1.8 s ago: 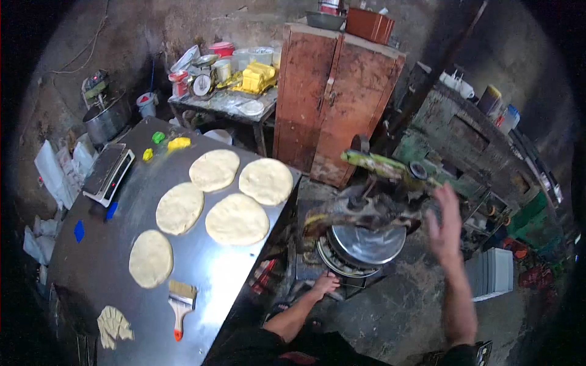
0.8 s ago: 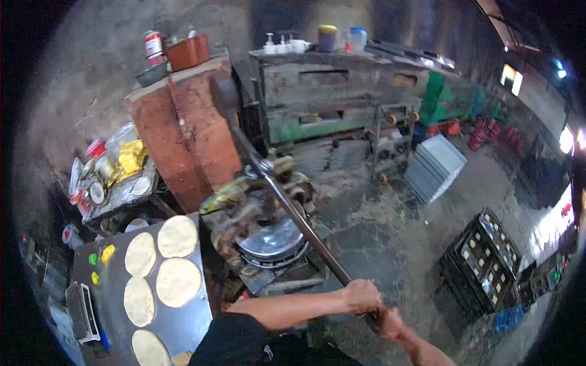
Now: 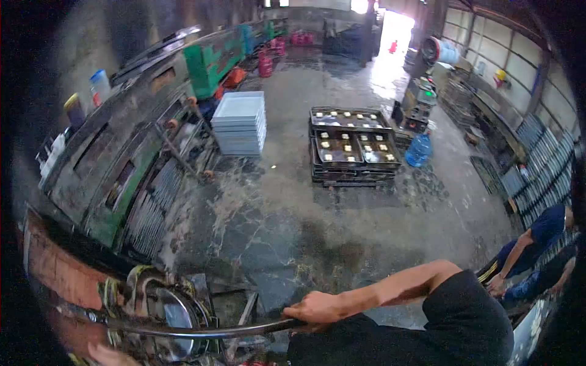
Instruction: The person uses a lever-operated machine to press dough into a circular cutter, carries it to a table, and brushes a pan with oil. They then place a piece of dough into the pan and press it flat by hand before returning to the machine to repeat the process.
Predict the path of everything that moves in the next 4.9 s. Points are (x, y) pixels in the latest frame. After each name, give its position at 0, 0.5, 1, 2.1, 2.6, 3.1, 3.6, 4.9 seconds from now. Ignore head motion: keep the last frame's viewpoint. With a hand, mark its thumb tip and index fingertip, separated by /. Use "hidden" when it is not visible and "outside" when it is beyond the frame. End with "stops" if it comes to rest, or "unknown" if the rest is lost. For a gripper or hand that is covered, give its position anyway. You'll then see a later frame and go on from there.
round metal pan with handle: (199, 336) (199, 336) (199, 336) (199, 336) (227, 324) (340, 265) (448, 205) (559, 262)
long metal press lever: (206, 332) (199, 336) (189, 330) (44, 287) hidden hidden hidden hidden
round dough sheet: hidden hidden hidden hidden (224, 321) (352, 261) (457, 202) (565, 254)
left hand: (121, 316)/(107, 310) (267, 323)/(265, 323) (266, 321)/(263, 317) unknown
right hand: (300, 321)/(289, 313) (290, 326)/(286, 315) (287, 321)/(280, 309) (218, 330)/(230, 336) (251, 288)/(257, 299) (399, 241)/(390, 252) (483, 212)/(477, 215) (563, 249)/(563, 252)

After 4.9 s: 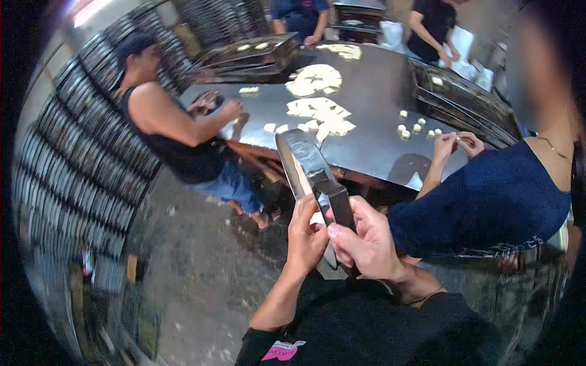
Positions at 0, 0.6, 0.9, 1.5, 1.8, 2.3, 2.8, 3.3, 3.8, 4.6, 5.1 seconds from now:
round metal pan with handle: (309, 183) (346, 89) (352, 77) (360, 131) (360, 130) (359, 124) (362, 79) (375, 82) (409, 90) (413, 77) (406, 73)
round dough sheet: (299, 174) (335, 74) hidden hidden hidden hidden (368, 138) (368, 132) stops
small double piece of dough: hidden hidden hidden hidden hidden hidden hidden hidden hidden (349, 101) (344, 91)
small piece of dough: hidden hidden hidden hidden hidden hidden hidden hidden hidden (399, 98) (408, 144)
strip of dough pieces: hidden hidden hidden hidden hidden hidden hidden hidden (389, 96) (393, 84) (392, 77)
left hand: (325, 222)/(324, 196) (349, 90)/(350, 82) (358, 77)/(357, 72) (327, 136)/(337, 140) (329, 143)/(334, 142) (351, 139)/(355, 127) (368, 128)/(370, 123) (358, 106)/(359, 106) (344, 109)/(343, 106) (348, 85)/(346, 84) (404, 124)/(404, 121)
right hand: (329, 229)/(330, 214) (340, 90)/(342, 91) (346, 79)/(350, 80) (316, 148)/(321, 145) (316, 143)/(318, 136) (315, 131)/(321, 127) (355, 62)/(362, 66) (374, 71)/(378, 75) (416, 73)/(419, 83) (423, 66)/(424, 71) (414, 64)/(414, 70)

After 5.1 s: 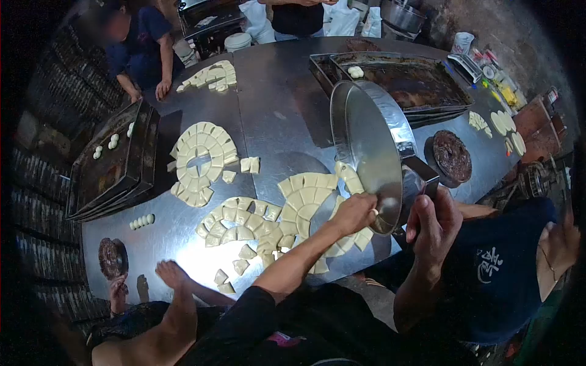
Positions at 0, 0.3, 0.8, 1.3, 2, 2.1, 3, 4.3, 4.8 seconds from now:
round metal pan with handle: (371, 156) (373, 148) (361, 143) (367, 145) (366, 187) (369, 208) (379, 357) (423, 350) (496, 329)
small piece of dough: (374, 211) (313, 157) (278, 155) (278, 155) (278, 155) (278, 155) (278, 155) hidden hidden
strip of dough pieces: (351, 180) (356, 179) (344, 171) (311, 165) (311, 164) (311, 164) (311, 164) hidden hidden
left hand: (373, 213)/(370, 206) (305, 142)/(311, 146) (363, 195)/(360, 184) (293, 147)/(287, 149) (278, 158)/(273, 154) (270, 159)/(262, 162) (285, 275)/(280, 270) (373, 329)/(372, 323) (466, 300)/(465, 308)
right hand: (422, 194)/(417, 198) (429, 184)/(421, 183) (411, 176)/(405, 176) (414, 181)/(410, 180) (422, 245)/(419, 241) (429, 276)/(425, 266) outside (440, 361)/(436, 362) (494, 355)/(492, 354)

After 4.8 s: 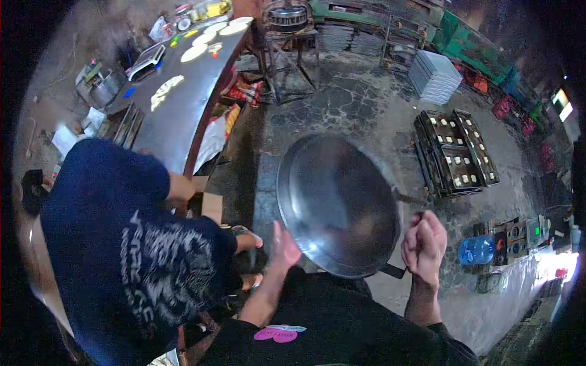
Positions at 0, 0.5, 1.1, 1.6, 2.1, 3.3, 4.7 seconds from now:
round metal pan with handle: (339, 206) (308, 124) (218, 89) (196, 95) (189, 93) (186, 103) (186, 104)
wooden brush with orange tip: (215, 49) (215, 49) (215, 49) (208, 44) (170, 84) (167, 104) (220, 47)
left hand: (278, 220)/(303, 216) (267, 121)/(264, 119) (200, 93)/(194, 96) (185, 109)/(179, 115) (171, 108)/(169, 113) (168, 120)/(167, 125) (186, 46)/(183, 48)
right hand: (412, 222)/(407, 223) (357, 120)/(357, 124) (247, 62)/(254, 67) (206, 50)/(205, 50) (180, 84)/(181, 87) (170, 99)/(168, 102) (193, 41)/(192, 42)

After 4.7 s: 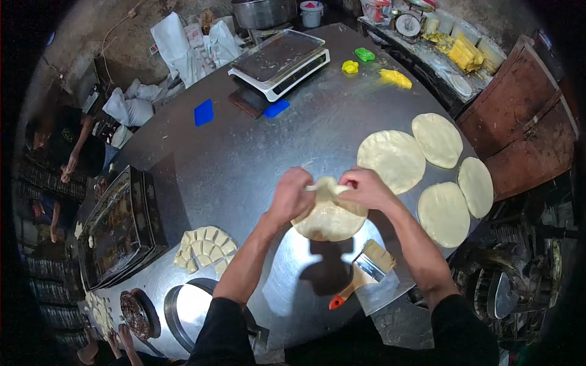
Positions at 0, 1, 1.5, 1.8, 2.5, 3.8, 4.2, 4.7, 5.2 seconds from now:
round metal pan with handle: (200, 316) (200, 316) (200, 316) (200, 316) (211, 334) (230, 337) (235, 336) (233, 334) (234, 344)
flat round dough: (329, 212) (192, 337) (207, 320) (209, 320) (214, 331) (233, 334) (237, 333) (236, 331) (236, 343)
left hand: (316, 188)/(312, 175) (158, 345)/(160, 335) (179, 318)/(179, 310) (195, 324)/(181, 310) (203, 335)/(186, 321) (216, 329)/(204, 314) (219, 327)/(207, 313) (223, 329)/(209, 313) (194, 329)/(190, 318)
right hand: (343, 193)/(345, 181) (188, 356)/(184, 337) (194, 314)/(200, 305) (185, 320)/(182, 303) (199, 330)/(198, 315) (221, 330)/(225, 314) (228, 330)/(233, 315) (221, 330)/(221, 312) (211, 330)/(210, 312)

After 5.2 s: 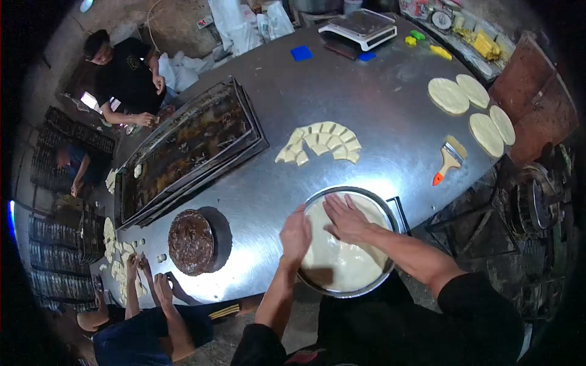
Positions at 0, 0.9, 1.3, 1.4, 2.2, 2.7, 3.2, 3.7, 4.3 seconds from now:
round metal pan with handle: (346, 242) (338, 247) (334, 250) (333, 247) (331, 242) (338, 241) (336, 239) (336, 239) (337, 234)
flat round dough: (344, 243) (338, 248) (333, 250) (332, 247) (329, 243) (337, 242) (335, 239) (335, 239) (337, 233)
left hand: (309, 218)/(304, 205) (304, 237)/(298, 222) (321, 237)/(308, 218) (324, 229)/(313, 209) (285, 212)/(285, 204) (313, 231)/(304, 214) (327, 222)/(317, 200) (323, 226)/(307, 209) (342, 213)/(330, 194)
right hand: (327, 219)/(328, 196) (318, 229)/(317, 207) (330, 228)/(328, 206) (326, 225)/(326, 202) (309, 227)/(313, 204) (323, 222)/(326, 199) (341, 220)/(346, 197) (340, 221)/(343, 195) (368, 209)/(369, 189)

